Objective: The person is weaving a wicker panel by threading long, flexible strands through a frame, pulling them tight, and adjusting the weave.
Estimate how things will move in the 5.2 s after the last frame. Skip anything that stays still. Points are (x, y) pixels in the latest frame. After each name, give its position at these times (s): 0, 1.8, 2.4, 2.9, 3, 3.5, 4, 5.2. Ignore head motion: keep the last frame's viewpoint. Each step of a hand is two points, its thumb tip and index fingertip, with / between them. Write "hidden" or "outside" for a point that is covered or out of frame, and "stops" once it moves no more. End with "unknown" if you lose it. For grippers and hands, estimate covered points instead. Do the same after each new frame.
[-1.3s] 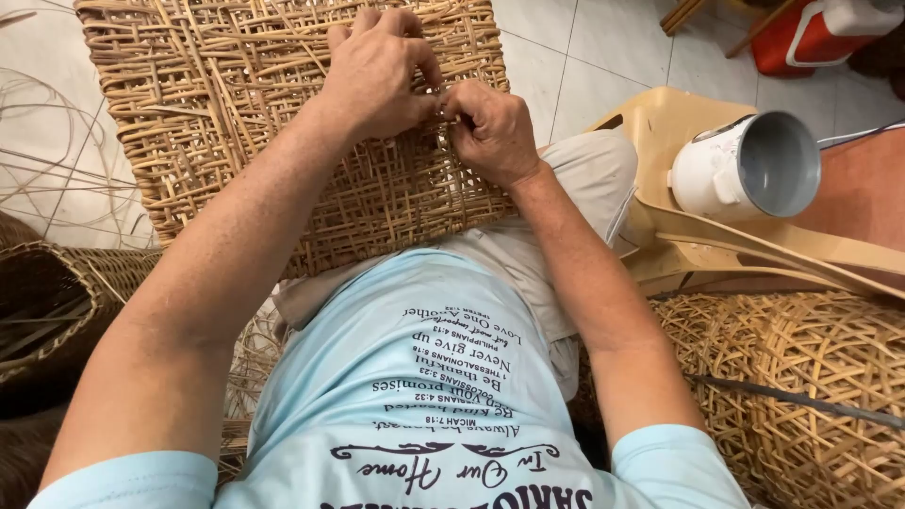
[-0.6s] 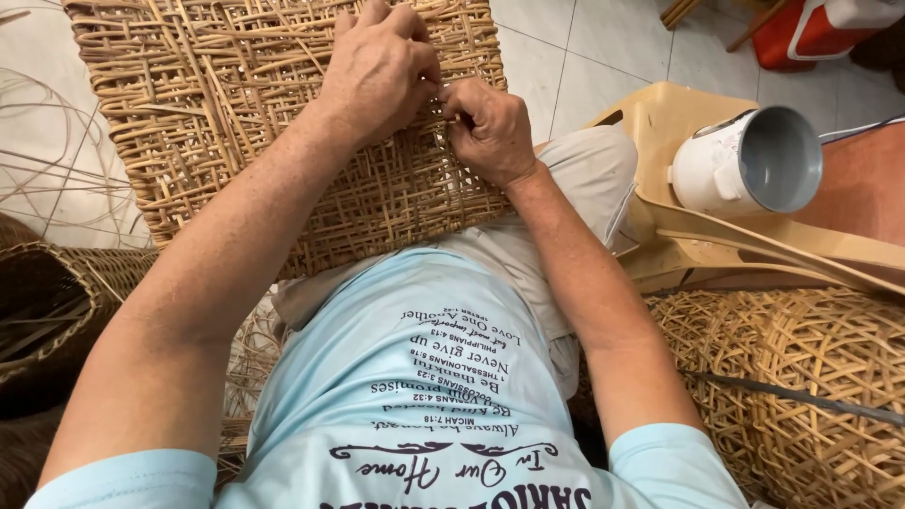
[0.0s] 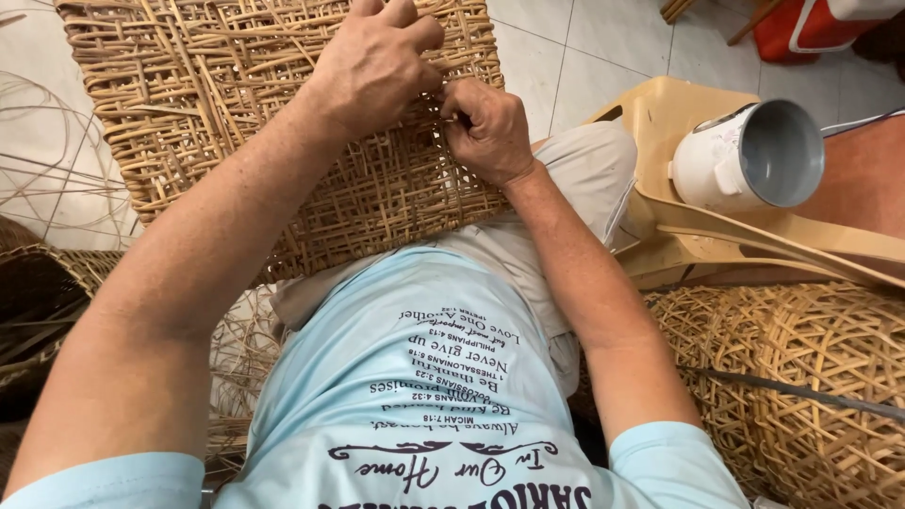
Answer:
square woven wicker panel: (290, 106) (285, 108) (296, 120) (318, 112) (315, 110) (308, 106) (300, 105) (300, 99)
long thin wicker strand: (437, 93) hidden (413, 29) (417, 22) (415, 32) (418, 36) (433, 67) (413, 36)
right hand: (460, 112)/(447, 117) (425, 108)/(470, 42) (415, 26)/(425, 46) (423, 47)/(433, 53) (418, 48)/(432, 55) (419, 34)/(413, 32) (436, 35)/(433, 37) (428, 40)/(416, 42)

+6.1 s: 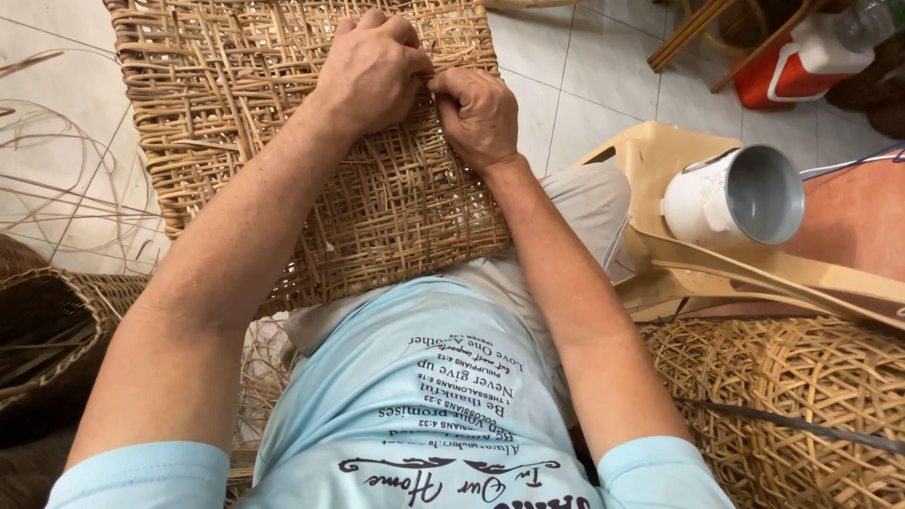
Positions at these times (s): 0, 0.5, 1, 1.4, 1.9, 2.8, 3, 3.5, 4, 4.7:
square woven wicker panel: (318, 134) (316, 134) (314, 132) (313, 138) (342, 138) (420, 40) (352, 21) (354, 123) (375, 131) (377, 109)
long thin wicker strand: (427, 81) (427, 85) (432, 77) (422, 74) outside (80, 125) (17, 166) (143, 236) (44, 302) outside
left hand: (434, 70)/(431, 66) (422, 83)/(421, 74) (422, 65)/(401, 61) (413, 28)/(401, 27) (199, 25)/outside outside outside (225, 104)/(200, 133) (261, 360)/(248, 343) (139, 171)/(151, 156)
right hand: (439, 84)/(427, 89) (445, 88)/(434, 94) (439, 88)/(431, 93) (430, 100)/(428, 92) (481, 107)/(497, 62) (723, 104)/(608, 140) (611, 119)/(560, 117) (501, 141)/(497, 145) (499, 154)/(511, 133) (521, 157)/(523, 148)

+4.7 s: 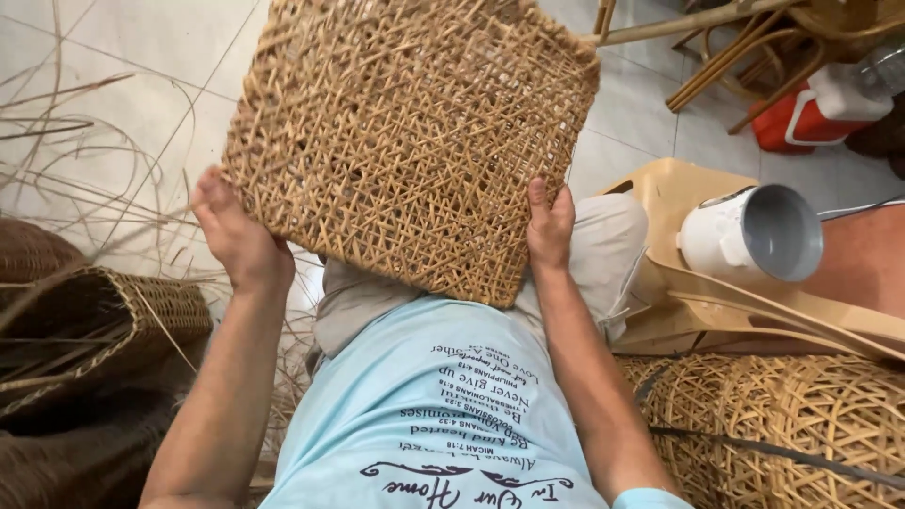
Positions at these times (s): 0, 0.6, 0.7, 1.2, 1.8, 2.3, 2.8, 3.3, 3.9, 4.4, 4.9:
square woven wicker panel: (413, 139) (505, 73) (596, 97) (687, 184) (660, 166) (646, 170) (641, 170) (670, 181) (683, 186) (665, 168) (514, 157)
long thin wicker strand: (76, 210) outside outside (160, 2) outside outside outside (350, 26) hidden hidden (343, 122)
left hand: (204, 183)/(213, 171) outside (308, 29)/outside (474, 96)/outside outside (444, 15)/(446, 37) (455, 74)/(452, 93) (414, 122)/(406, 149) (477, 148)/(508, 68) (489, 161)/(521, 92) (518, 311)/(551, 267)
right hand: (543, 187)/(545, 179) (498, 238)/(496, 228) (506, 297)/(498, 273) (528, 109)/outside (534, 75)/outside (531, 88)/outside (540, 148)/outside (501, 114)/(462, 52) (521, 119)/(467, 29) (693, 149)/(775, 66) (666, 197)/(703, 158)

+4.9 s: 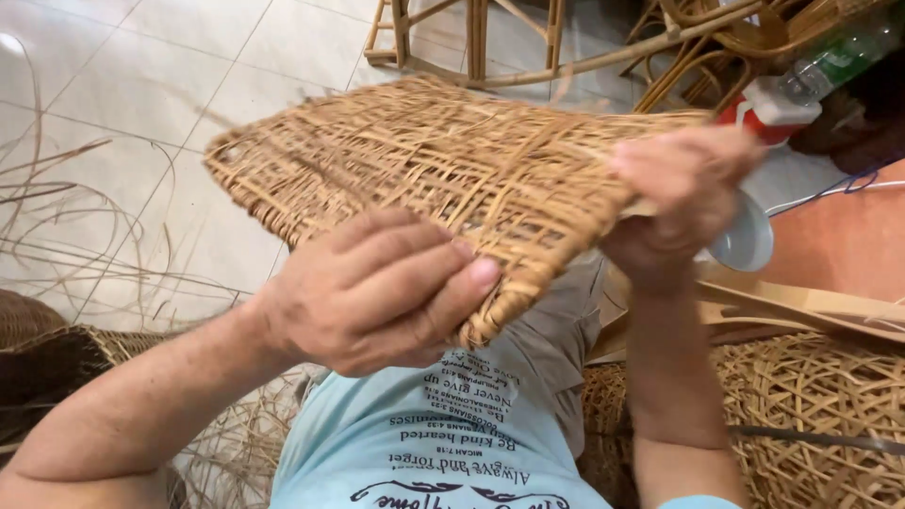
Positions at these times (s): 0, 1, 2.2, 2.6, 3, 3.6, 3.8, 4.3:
square woven wicker panel: (452, 177) (382, 199) (398, 193) (382, 199) (383, 200) (365, 198) stops
long thin wicker strand: (297, 158) (336, 259) hidden (416, 266) (364, 272) (434, 256) (444, 243) (405, 363)
left hand: (467, 307)/(487, 264) (457, 335)/(479, 308) (467, 316)/(452, 305) (406, 287)/(394, 285) (348, 264)/(330, 260) (450, 316)/(440, 284) (465, 302)/(455, 266) (477, 280)/(454, 273)
right hand: (590, 200)/(617, 165) (488, 295)/(463, 281) (479, 337)/(481, 277) (494, 324)/(499, 273) (485, 324)/(493, 283) (488, 323)/(487, 278) (488, 322)/(483, 273) (488, 316)/(483, 271)

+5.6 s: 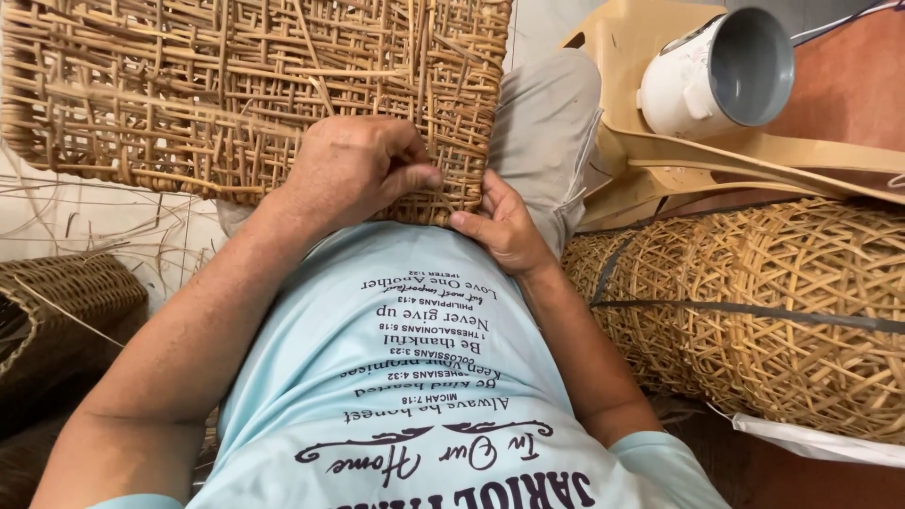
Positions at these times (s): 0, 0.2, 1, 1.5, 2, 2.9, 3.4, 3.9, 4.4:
square woven wicker panel: (254, 71) (251, 67) (169, 104) (178, 110) (178, 109) (169, 106) (166, 101) (173, 104) (180, 110)
long thin wicker strand: (212, 110) (250, 228) (283, 315) (285, 332) (295, 314) (277, 280) (287, 287) (386, 142) (260, 191)
left hand: (443, 179)/(417, 165) (423, 220)/(422, 155) (397, 182)/(375, 158) (390, 164)/(375, 163) (383, 152)/(361, 153) (385, 139)/(372, 142) (385, 141)/(372, 139) (383, 148)/(376, 146) (379, 167)/(374, 167)
right hand: (449, 217)/(449, 166) (451, 213)/(453, 163) (409, 183)/(394, 129) (415, 170)/(415, 130) (437, 164)/(424, 128) (419, 159)/(431, 116) (415, 159)/(431, 114) (415, 160)/(432, 116) (412, 161)/(428, 124)

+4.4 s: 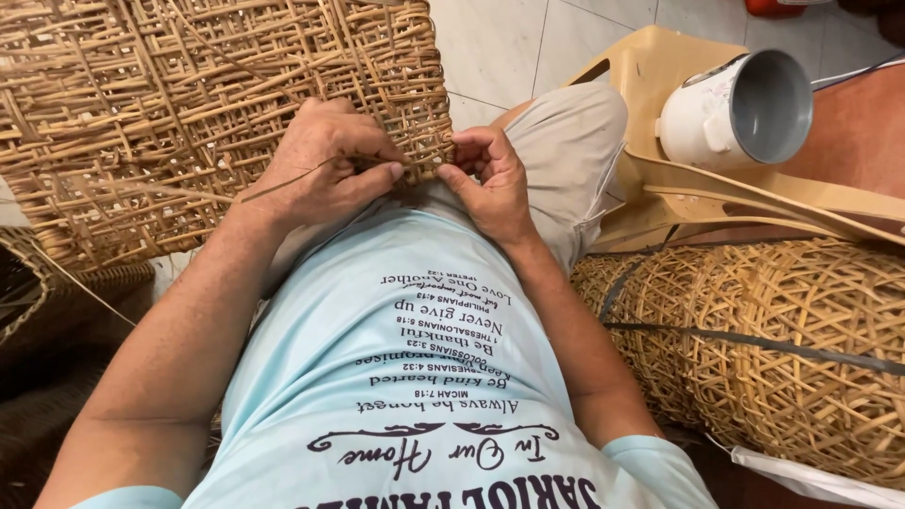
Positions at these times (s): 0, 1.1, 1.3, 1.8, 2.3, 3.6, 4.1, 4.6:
square woven wicker panel: (223, 96) (220, 90) (217, 86) (220, 89) (222, 100) (219, 88) (213, 80) (219, 93)
long thin wicker strand: (290, 181) (211, 149) (410, 142) (213, 229) (230, 122) (253, 109) (172, 93) (379, 234)
left hand: (406, 169)/(401, 168) (417, 193)/(425, 166) (417, 189)/(433, 156) (417, 179)/(417, 157) (415, 157)/(406, 155) (47, 33)/(34, 14) outside (352, 178)/(373, 135)
right hand: (436, 167)/(455, 133) (438, 167)/(462, 150) (442, 169)/(463, 152) (438, 180)/(460, 167) (449, 157)/(452, 131) (447, 166)/(442, 162) stops

